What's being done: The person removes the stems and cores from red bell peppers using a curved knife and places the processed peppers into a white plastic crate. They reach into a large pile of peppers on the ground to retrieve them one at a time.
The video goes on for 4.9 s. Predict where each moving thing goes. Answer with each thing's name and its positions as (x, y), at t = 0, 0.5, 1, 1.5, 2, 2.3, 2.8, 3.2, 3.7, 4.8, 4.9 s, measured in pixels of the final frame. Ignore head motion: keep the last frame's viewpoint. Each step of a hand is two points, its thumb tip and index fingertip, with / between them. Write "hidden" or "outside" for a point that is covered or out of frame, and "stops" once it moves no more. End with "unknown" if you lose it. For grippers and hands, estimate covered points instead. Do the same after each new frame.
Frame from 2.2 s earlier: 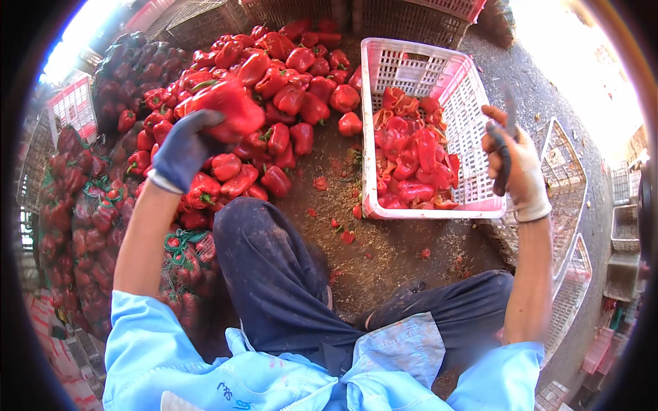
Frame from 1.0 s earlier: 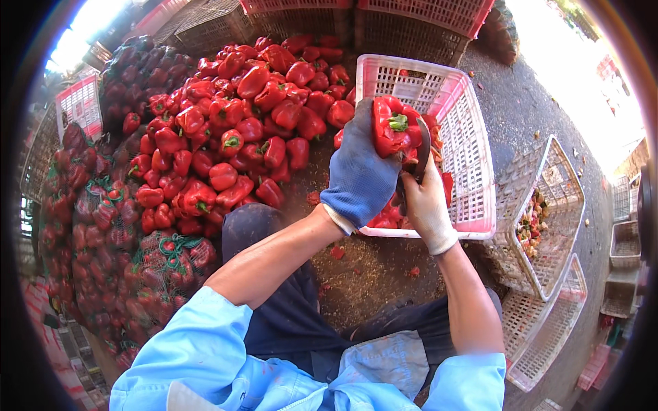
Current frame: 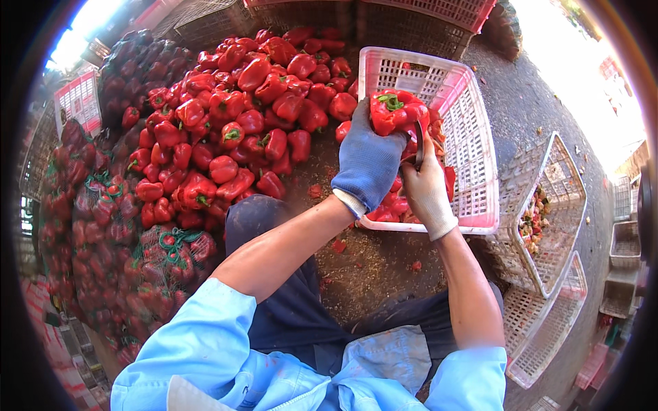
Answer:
curved knife: (419, 146) (414, 162) (432, 155) (452, 148) (477, 139) (489, 139) (483, 140) (441, 140) (452, 141) stops
large red bell pepper: (398, 116) (389, 123) (396, 137) (398, 137) (412, 158) (419, 171) (405, 168) (409, 152) (418, 153) (426, 160) (427, 159)
left hand: (402, 131)/(381, 100) (389, 122)/(389, 118) (388, 130)/(398, 137) (381, 122)/(396, 131) (399, 141)/(409, 153) (399, 153)/(414, 166) (407, 175)/(412, 164) (401, 175)/(396, 130) (407, 180)/(406, 131) (417, 184)/(418, 137) (418, 184)/(420, 138)
right hand: (405, 162)/(416, 126) (410, 174)/(417, 147) (415, 168)/(415, 143) (445, 168)/(441, 154) (450, 149)/(448, 140) (467, 143)/(461, 142) (465, 149)/(472, 140) (423, 153)/(421, 154) (433, 143)/(428, 154) (432, 165)/(423, 164) (433, 168)/(423, 166)

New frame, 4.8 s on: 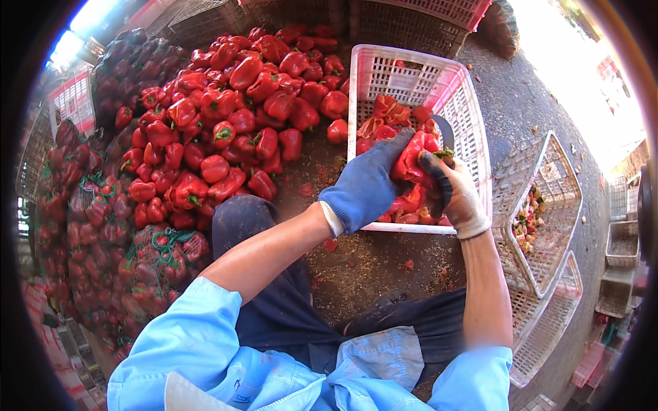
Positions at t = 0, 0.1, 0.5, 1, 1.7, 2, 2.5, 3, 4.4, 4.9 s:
curved knife: (446, 139) (448, 138) (448, 142) (440, 149) (450, 131) (455, 121) (467, 129) (458, 130) (465, 132) (459, 132)
large red bell pepper: (416, 159) (417, 159) (423, 162) (426, 166) (421, 150) (426, 141) (439, 140) (431, 143) (428, 145) (429, 163)
left hand: (407, 184)/(408, 136) (408, 184)/(410, 137) (410, 188)/(415, 142) (429, 155)/(433, 152) (407, 146)/(409, 139) (405, 137)/(403, 129) (433, 162)/(428, 158) (433, 161)/(425, 157) (411, 136)/(425, 151) (413, 147)/(420, 160)
right hand: (422, 165)/(413, 163) (423, 168)/(413, 165) (423, 159)/(426, 171) (418, 171)/(413, 168) (425, 152)/(417, 155) (442, 123)/(431, 142) (443, 138)/(428, 137) (450, 123)/(432, 146) (445, 146)/(431, 143) (441, 140)/(434, 149)

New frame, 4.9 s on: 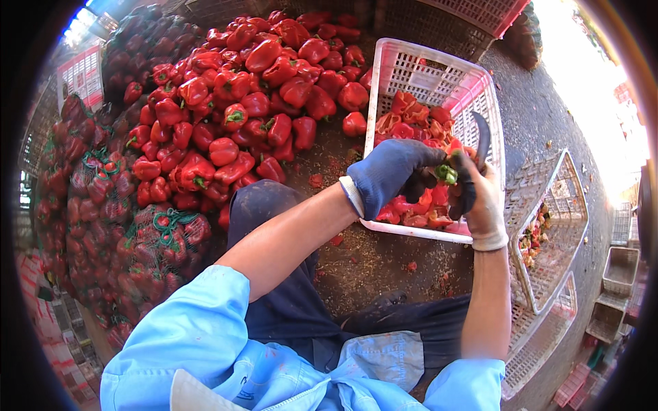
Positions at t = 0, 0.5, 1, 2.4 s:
curved knife: (482, 142) (472, 154) (494, 155) (531, 216)
large red bell pepper: (448, 169) (442, 152) (465, 166) hidden
left hand: (434, 150)/(439, 164) (427, 136)/(440, 151) (436, 151)/(440, 166) (220, 107)/(219, 109)
right hand: (464, 147)/(454, 155) (464, 156)/(465, 146) (476, 161)/(471, 154) (515, 218)/(513, 207)

